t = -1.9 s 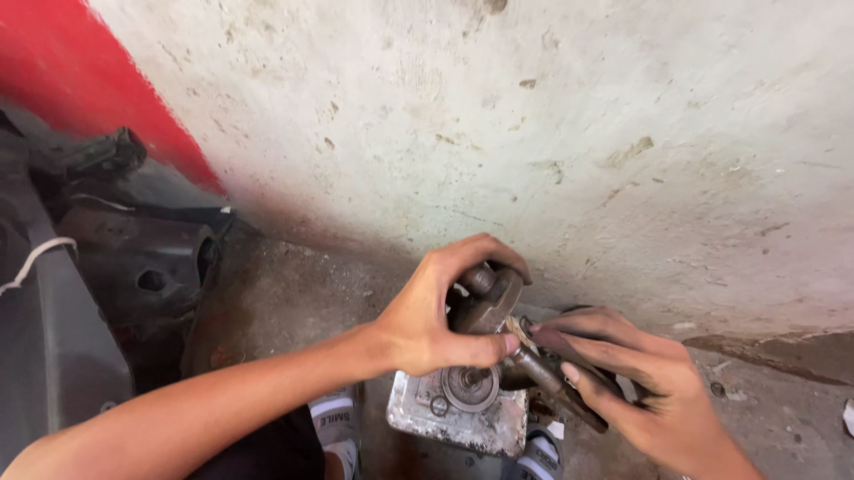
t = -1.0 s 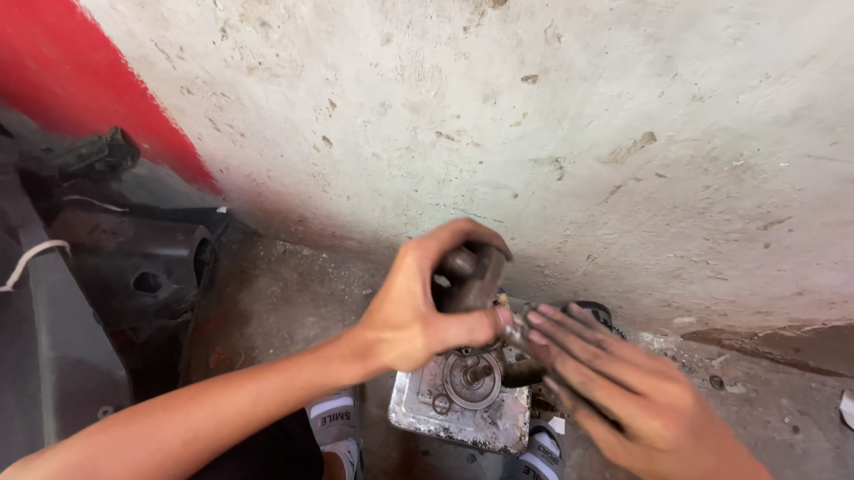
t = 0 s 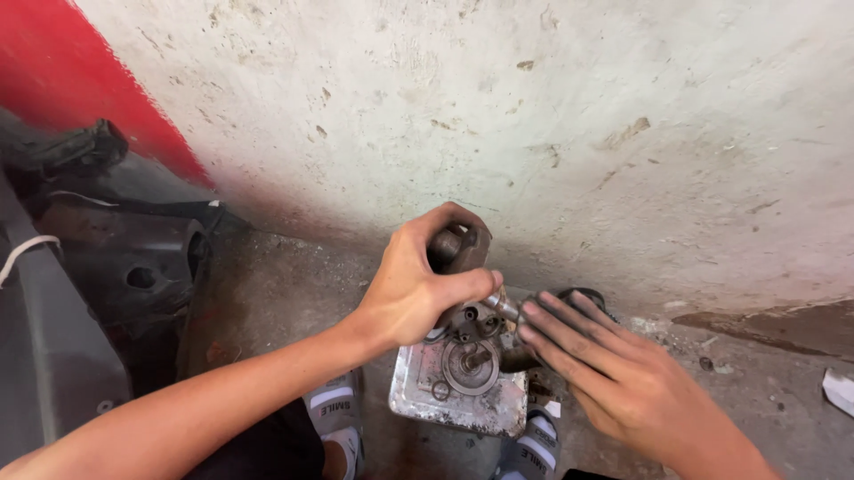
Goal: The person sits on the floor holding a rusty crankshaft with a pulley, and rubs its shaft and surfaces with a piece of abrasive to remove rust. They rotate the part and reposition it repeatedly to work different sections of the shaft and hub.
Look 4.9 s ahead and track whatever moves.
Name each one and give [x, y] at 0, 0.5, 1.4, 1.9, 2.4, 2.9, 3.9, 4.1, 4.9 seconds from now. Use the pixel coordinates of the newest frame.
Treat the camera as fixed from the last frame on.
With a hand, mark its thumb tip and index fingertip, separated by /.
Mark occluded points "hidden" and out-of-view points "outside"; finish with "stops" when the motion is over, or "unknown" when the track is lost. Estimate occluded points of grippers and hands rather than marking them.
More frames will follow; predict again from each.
rusty steel crankshaft: [475, 283] [482, 273] [471, 265] [464, 274] [455, 289] [453, 299] [471, 283] stops
piece of brown sandpaper: [526, 317] hidden hidden hidden [514, 314] [497, 339] [512, 341] [524, 347] [522, 346]
left hand: [496, 279]/[485, 243] [509, 280]/[496, 244] [494, 275]/[486, 248] [488, 272]/[482, 251] [459, 268]/[454, 248] [473, 279]/[462, 260] [495, 297]/[483, 265] [492, 293]/[480, 261] [498, 298]/[486, 263]
right hand: [563, 365]/[521, 320] [555, 361]/[516, 316] [526, 375]/[500, 303] [536, 373]/[496, 313] [528, 368]/[495, 310] [515, 374]/[492, 324] [529, 365]/[492, 327] [538, 369]/[495, 330] [533, 365]/[498, 330]

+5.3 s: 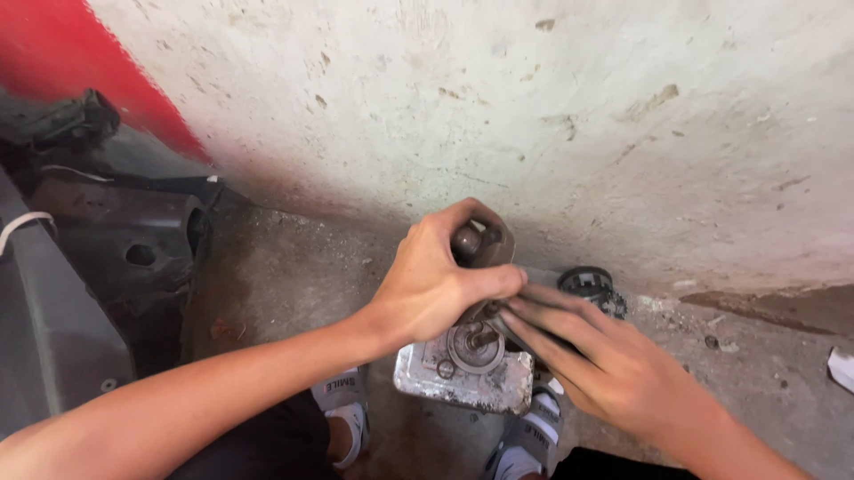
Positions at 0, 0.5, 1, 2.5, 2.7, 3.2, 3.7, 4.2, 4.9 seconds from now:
rusty steel crankshaft: [488, 264] [493, 287] [480, 267] [496, 285] [493, 289] [486, 284] [492, 287] [484, 274] [496, 283]
piece of brown sandpaper: [526, 327] [535, 333] [504, 314] [546, 323] [557, 347] [528, 318] [560, 349] [538, 320] [549, 325]
left hand: [513, 279]/[497, 247] [513, 267]/[502, 242] [508, 266]/[492, 236] [515, 266]/[505, 245] [511, 257]/[504, 237] [509, 248]/[507, 238] [503, 253]/[501, 233] [498, 237]/[499, 223] [516, 255]/[509, 239]
right hand: [554, 357]/[512, 318] [548, 371]/[521, 323] [535, 357]/[504, 317] [561, 376]/[522, 328] [567, 382]/[527, 335] [559, 359]/[511, 316] [576, 381]/[535, 337] [556, 359]/[525, 321] [560, 367]/[523, 330]

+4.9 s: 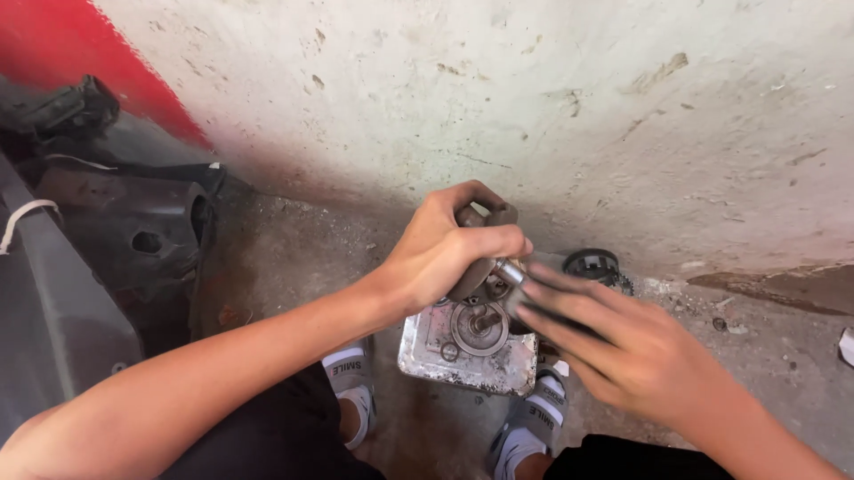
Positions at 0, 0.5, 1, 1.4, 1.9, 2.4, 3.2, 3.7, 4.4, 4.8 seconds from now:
piece of brown sandpaper: [547, 307] [537, 297] [557, 301] [577, 320] [545, 306] [570, 306] [546, 296] [589, 315] [583, 303] [589, 305]
left hand: [513, 236]/[508, 222] [500, 229]/[495, 218] [509, 220]/[509, 221] [516, 231]/[511, 222] [525, 234]/[518, 226] [518, 242]/[507, 223] [513, 236]/[504, 223] [503, 237]/[499, 221] [491, 277]/[506, 200] [499, 224]/[497, 209]
right hand: [559, 349]/[521, 311] [559, 335]/[516, 301] [573, 339]/[531, 306] [593, 350]/[548, 317] [561, 345]/[523, 309] [577, 349]/[538, 314] [555, 344]/[517, 306] [599, 356]/[568, 325] [594, 297]/[558, 278] [603, 293]/[569, 276]

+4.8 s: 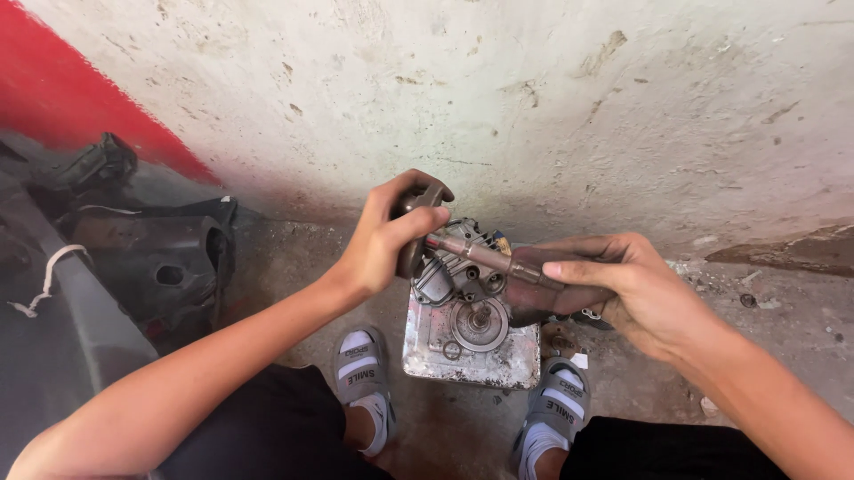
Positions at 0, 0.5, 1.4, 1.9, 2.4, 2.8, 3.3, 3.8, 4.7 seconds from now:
rusty steel crankshaft: [451, 244] [486, 251] [478, 287] [456, 303] [453, 300] [459, 291] [465, 248] [455, 231] [439, 230]
piece of brown sandpaper: [542, 284] [587, 298] [575, 339] [544, 351] [536, 344] [539, 319] [558, 289] [551, 271] [530, 231]
left hand: [439, 216]/[445, 201] [482, 216]/[480, 212] [473, 249]/[472, 238] [456, 270]/[453, 250] [456, 272]/[453, 248] [464, 262]/[457, 241] [452, 212]/[457, 201] [444, 196]/[448, 199] [422, 230]/[433, 179]
right hand: [550, 271]/[523, 258] [598, 278]/[566, 267] [580, 315]/[553, 304] [538, 334]/[523, 327] [535, 319]/[520, 321] [526, 299]/[512, 306] [558, 257]/[538, 269] [553, 242]/[536, 254] [550, 230]/[532, 223]

